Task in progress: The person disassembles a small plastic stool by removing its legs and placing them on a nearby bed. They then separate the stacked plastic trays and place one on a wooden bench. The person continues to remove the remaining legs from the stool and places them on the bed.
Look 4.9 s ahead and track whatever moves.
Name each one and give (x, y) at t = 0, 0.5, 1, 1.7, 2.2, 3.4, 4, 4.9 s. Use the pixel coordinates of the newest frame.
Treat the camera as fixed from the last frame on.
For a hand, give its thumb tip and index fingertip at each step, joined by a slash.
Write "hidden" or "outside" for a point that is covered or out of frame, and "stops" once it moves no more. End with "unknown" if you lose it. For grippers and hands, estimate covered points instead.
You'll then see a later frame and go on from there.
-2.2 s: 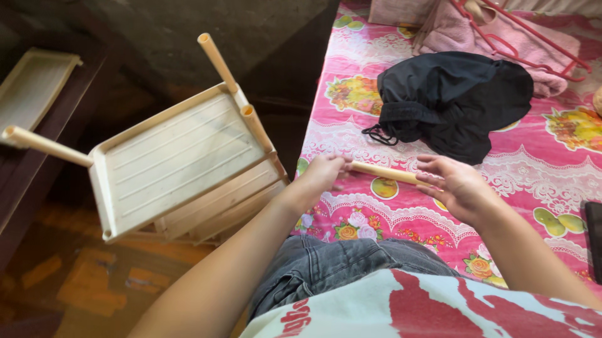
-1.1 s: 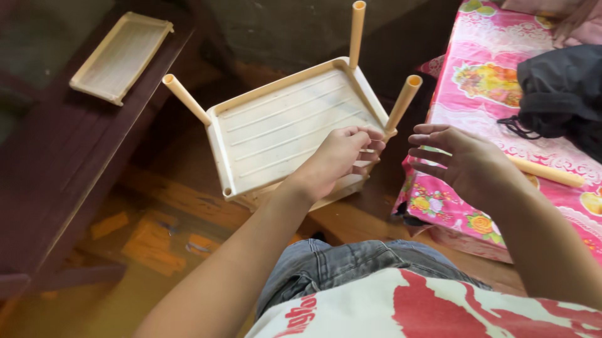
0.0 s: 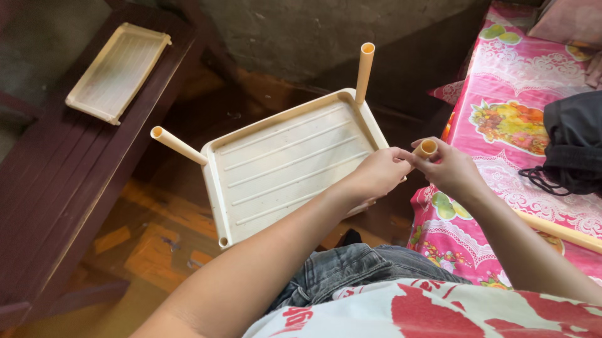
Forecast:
cream plastic tube leg: (420, 155) (414, 163) (405, 186) (358, 260) (347, 293) (412, 328) outside outside
cream plastic tiered tray rack: (292, 167) (289, 167) (286, 169) (265, 183) (271, 202) (267, 207) stops
left hand: (410, 163)/(413, 161) (404, 170)/(407, 168) (378, 204)/(381, 189) (357, 239)/(366, 235) (340, 273)/(356, 276) (344, 280)/(348, 277) outside/(485, 337) (556, 204)/(530, 199)
right hand: (410, 158)/(417, 150) (402, 163)/(413, 162) (400, 173)/(412, 177) (348, 248)/(362, 255) (344, 282)/(359, 277) outside/(480, 337) outside outside

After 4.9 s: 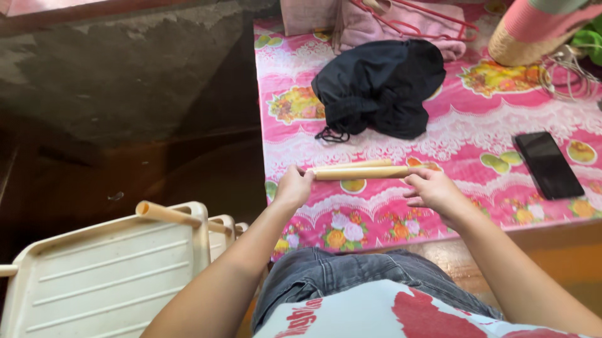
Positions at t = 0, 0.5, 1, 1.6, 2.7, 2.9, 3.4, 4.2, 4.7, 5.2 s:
cream plastic tube leg: (361, 173) (348, 148) (347, 152) (334, 163) stops
cream plastic tube leg: (169, 215) (169, 215) (169, 215) (169, 215) (169, 215) (169, 215) (169, 215) (169, 215) (169, 215) (190, 207)
left hand: (312, 172)/(302, 175) (308, 165)/(304, 163) (309, 168)/(304, 168) (310, 161)/(292, 158) (312, 336)/(331, 317) outside outside (147, 275)/(168, 266) (176, 220)/(188, 208) (183, 206)/(197, 203)
right hand: (407, 178)/(402, 175) (389, 161)/(387, 153) (385, 162)/(386, 157) (396, 162)/(399, 156) outside/(399, 323) outside outside (186, 266)/(195, 246) (180, 216)/(195, 192) (152, 217)/(182, 199)

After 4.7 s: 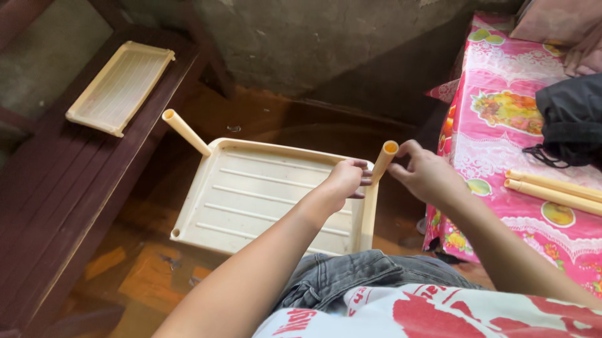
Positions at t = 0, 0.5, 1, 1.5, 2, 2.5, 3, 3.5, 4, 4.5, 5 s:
cream plastic tube leg: (383, 162) (381, 162) (382, 162) (381, 154) (399, 193) (397, 256) outside outside outside outside (553, 162)
left hand: (358, 171)/(366, 165) (366, 161)/(372, 164) (369, 163)/(375, 167) (344, 168)/(347, 173) (330, 182)/(338, 190) (324, 229)/(330, 237) (439, 301)/(445, 306) (549, 298)/(546, 309) (567, 193)/(549, 193) (536, 145)/(518, 147) (495, 157)/(479, 165)
right hand: (388, 168)/(404, 152) (370, 158)/(392, 154) (376, 155)/(394, 156) (396, 135)/(408, 138) (468, 189)/(463, 218) (481, 271)/(460, 278) outside outside outside outside outside/(595, 174)

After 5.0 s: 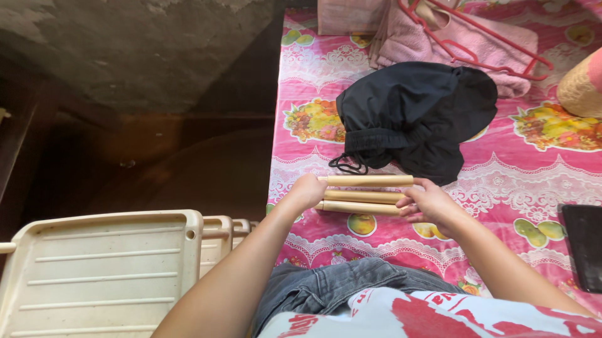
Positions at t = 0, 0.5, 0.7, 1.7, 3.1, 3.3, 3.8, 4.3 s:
left hand: (323, 181)/(317, 188) (326, 186)/(318, 193) (327, 187)/(319, 195) (331, 201)/(352, 188) outside outside outside outside
right hand: (407, 190)/(407, 183) (404, 197)/(402, 188) (406, 199)/(404, 189) (442, 235)/(420, 220) outside outside outside outside

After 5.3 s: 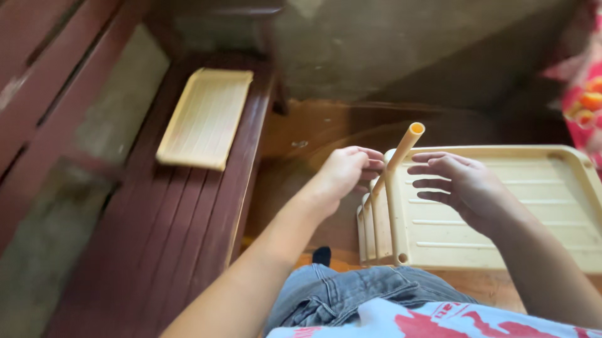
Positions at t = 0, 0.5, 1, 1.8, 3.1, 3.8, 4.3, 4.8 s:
cream plastic tube leg: (403, 150) (403, 150) (394, 148) (408, 149) (476, 225) outside outside outside
left hand: (364, 159)/(382, 159) (370, 153)/(384, 155) (376, 152)/(386, 154) (375, 164)/(379, 170) (402, 158)/(405, 170) outside outside outside
right hand: (433, 163)/(413, 160) (406, 174)/(418, 179) (381, 145)/(403, 158) (405, 131)/(419, 141) (573, 271)/(538, 278) outside outside outside

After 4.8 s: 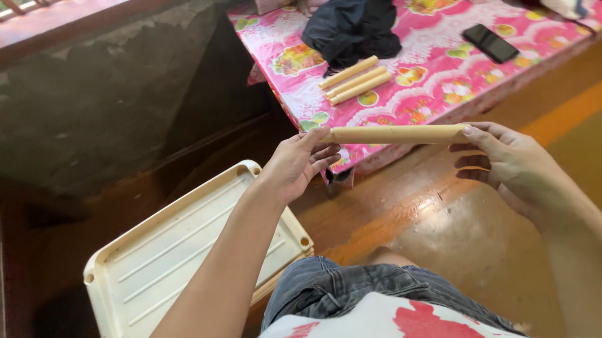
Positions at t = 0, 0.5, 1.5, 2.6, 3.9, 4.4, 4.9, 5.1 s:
cream plastic tube leg: (397, 134) (394, 58) (365, 60) (359, 72) stops
left hand: (323, 129)/(330, 134) (339, 70)/(345, 76) (333, 72)/(335, 75) (329, 82)/(319, 77) (334, 82)/(331, 87) (334, 56)/(335, 57) (331, 86)/(339, 86) (328, 139)/(334, 134)
right hand: (473, 130)/(458, 135) (447, 33)/(436, 45) (397, 45)/(393, 53) (386, 52)/(375, 43) (396, 58)/(389, 61) (407, 18)/(394, 27) (391, 47)/(377, 60) (379, 90)/(362, 104)

